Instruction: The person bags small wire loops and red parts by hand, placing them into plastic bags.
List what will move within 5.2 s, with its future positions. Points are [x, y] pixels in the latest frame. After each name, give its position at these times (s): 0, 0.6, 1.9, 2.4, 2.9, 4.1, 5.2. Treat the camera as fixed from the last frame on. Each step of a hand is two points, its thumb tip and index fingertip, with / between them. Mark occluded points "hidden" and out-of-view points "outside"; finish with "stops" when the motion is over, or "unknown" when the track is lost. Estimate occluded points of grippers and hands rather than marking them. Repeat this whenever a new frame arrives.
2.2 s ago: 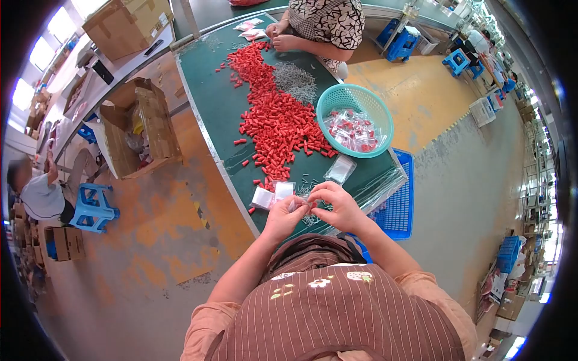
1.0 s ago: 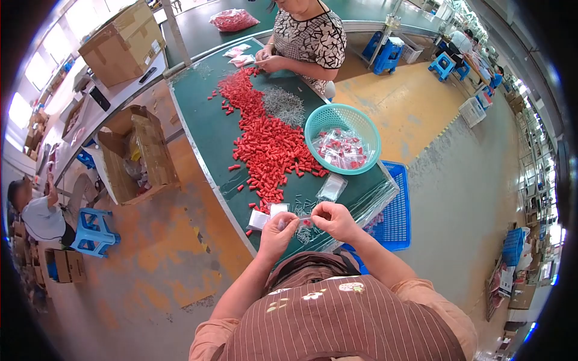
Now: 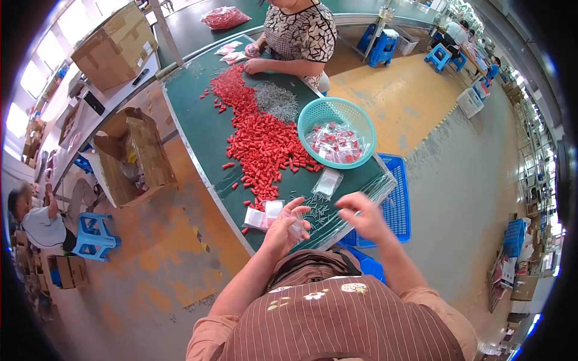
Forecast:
small clear zip bag: [296, 226] [302, 217] [300, 225] [299, 222] [298, 217] [277, 224] [282, 216]
left hand: [296, 218]/[301, 199] [292, 221]/[297, 209] [301, 225]/[297, 225] [304, 228]/[298, 228] [302, 225]/[299, 227] [278, 227]/[278, 226] [287, 219]/[282, 220]
right hand: [343, 214]/[341, 204] [309, 216]/[308, 214] [310, 222]/[313, 215] [306, 225]/[305, 223] [305, 224]/[305, 223] [306, 199]/[308, 196] [290, 220]/[291, 215]

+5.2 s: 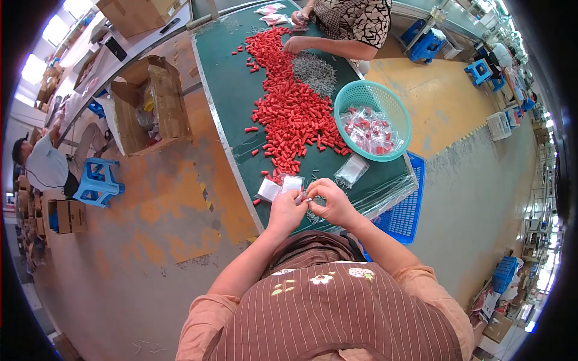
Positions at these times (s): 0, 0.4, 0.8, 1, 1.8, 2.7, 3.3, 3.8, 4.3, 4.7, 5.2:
small clear zip bag: [303, 198] [308, 202] [289, 204] [280, 208] [290, 203] [291, 199] [298, 194] [310, 201] [326, 202] stops
pinch of red plastic parts: hidden hidden hidden hidden [313, 181] [303, 184] [295, 187] hidden hidden hidden hidden
left hand: [306, 201]/[300, 201] [304, 201]/[298, 201] [281, 206]/[278, 208] [272, 210]/[270, 213] [283, 201]/[277, 202] [286, 198]/[282, 202] [293, 188]/[291, 192] [313, 202]/[313, 199] [318, 200]/[318, 201] stops
right hand: [311, 204]/[313, 199] [322, 200]/[320, 194] [300, 168]/[298, 160] [302, 165]/[301, 159] [315, 184]/[315, 181] [301, 174]/[299, 172] [306, 196]/[302, 188] [320, 200]/[318, 196] [335, 195]/[334, 190] [334, 197]/[332, 194] [333, 198]/[333, 194]

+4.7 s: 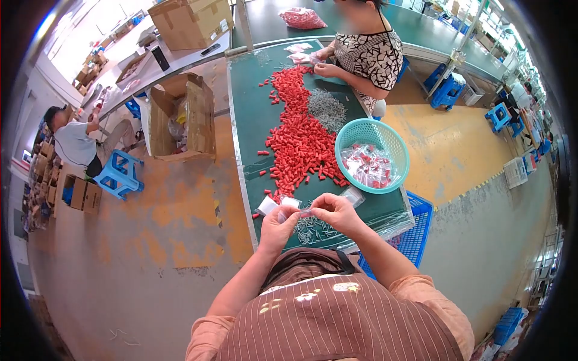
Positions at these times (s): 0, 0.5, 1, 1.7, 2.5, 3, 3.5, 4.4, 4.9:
left hand: [298, 213]/[298, 213] [298, 215]/[298, 214] [307, 215]/[308, 213] [308, 204]/[318, 202] [304, 208]/[308, 209] [298, 204]/[305, 208] [300, 208]/[303, 210] [296, 207]/[297, 210] [305, 220]/[305, 219]
right hand: [314, 211]/[313, 208] [313, 211]/[314, 209] [315, 216]/[316, 214] [397, 222]/[396, 217] [316, 210]/[317, 210] [313, 209]/[315, 212] [314, 210]/[316, 209] [317, 215]/[314, 211] [314, 212]/[311, 205]

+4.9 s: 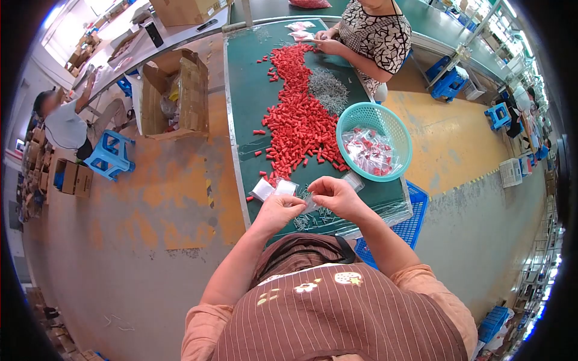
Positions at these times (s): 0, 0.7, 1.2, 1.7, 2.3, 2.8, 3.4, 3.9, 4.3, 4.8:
small clear zip bag: [309, 204] [304, 201] [306, 200] [295, 203] [288, 205] [291, 206] [298, 204] [302, 206] [292, 205] [279, 192]
pinch of small grey metal pieces: hidden hidden hidden hidden hidden [312, 197] [298, 200] hidden hidden hidden
left hand: [304, 208]/[303, 206] [307, 207]/[302, 207] [300, 203]/[297, 205] [287, 203]/[287, 204] [282, 203]/[279, 205] [285, 203]/[282, 205] [298, 202]/[294, 203] [298, 203]/[295, 204] [285, 205]/[284, 206] [276, 198]/[275, 199]
right hand: [314, 200]/[311, 191] [309, 204]/[312, 203] [309, 199]/[312, 200] [304, 211]/[304, 208] [306, 203]/[307, 200] [314, 198]/[314, 195] [305, 203]/[303, 199] [309, 202]/[304, 198] [310, 170]/[307, 159] [304, 164]/[301, 160]

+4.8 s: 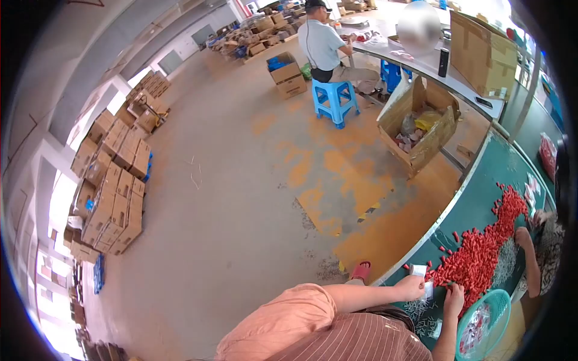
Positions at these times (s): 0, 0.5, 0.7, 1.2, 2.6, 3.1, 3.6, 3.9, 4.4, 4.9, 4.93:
small clear zip bag: [427, 290] [430, 295] [430, 295] [434, 304] [435, 307] [435, 316] [442, 317] [442, 320] [445, 316] [438, 307] [437, 305]
left hand: [422, 291]/[420, 289] [428, 293]/[426, 291] [428, 294]/[426, 294] [432, 303]/[430, 299] [434, 305]/[431, 304] [434, 316]/[432, 315] [437, 313]/[438, 313] [440, 315]/[437, 317] [440, 314]/[438, 313] [434, 304]/[432, 304] [433, 303]/[431, 303]
right hand: [451, 291]/[453, 286] [452, 303]/[455, 298] [448, 305]/[449, 298] [438, 311]/[440, 304] [436, 317]/[438, 313] [438, 320]/[441, 319] [446, 321]/[451, 316] [445, 323]/[453, 316] [448, 319]/[453, 315] [442, 309]/[450, 301] [441, 308]/[449, 300]

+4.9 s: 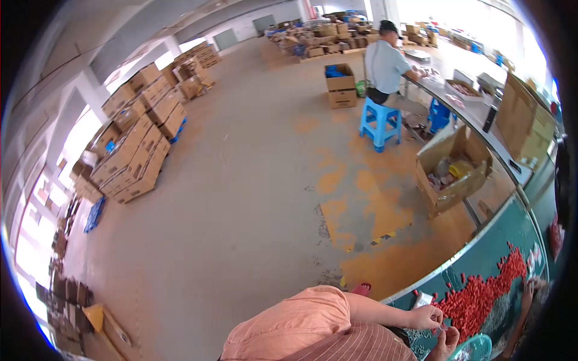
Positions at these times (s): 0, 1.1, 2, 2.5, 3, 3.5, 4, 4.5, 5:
left hand: [437, 326]/[436, 325] [420, 326]/[426, 326] [430, 329]/[439, 326] [435, 330]/[436, 329] [430, 333]/[430, 332] [430, 331]/[429, 329] [425, 334]/[423, 333] [427, 329]/[424, 329] [430, 331]/[427, 331]
right hand: [443, 332]/[450, 327] outside [431, 333]/[430, 333] [437, 339]/[439, 337] [439, 336]/[443, 333] [437, 335]/[437, 336] [429, 336]/[428, 337] stops

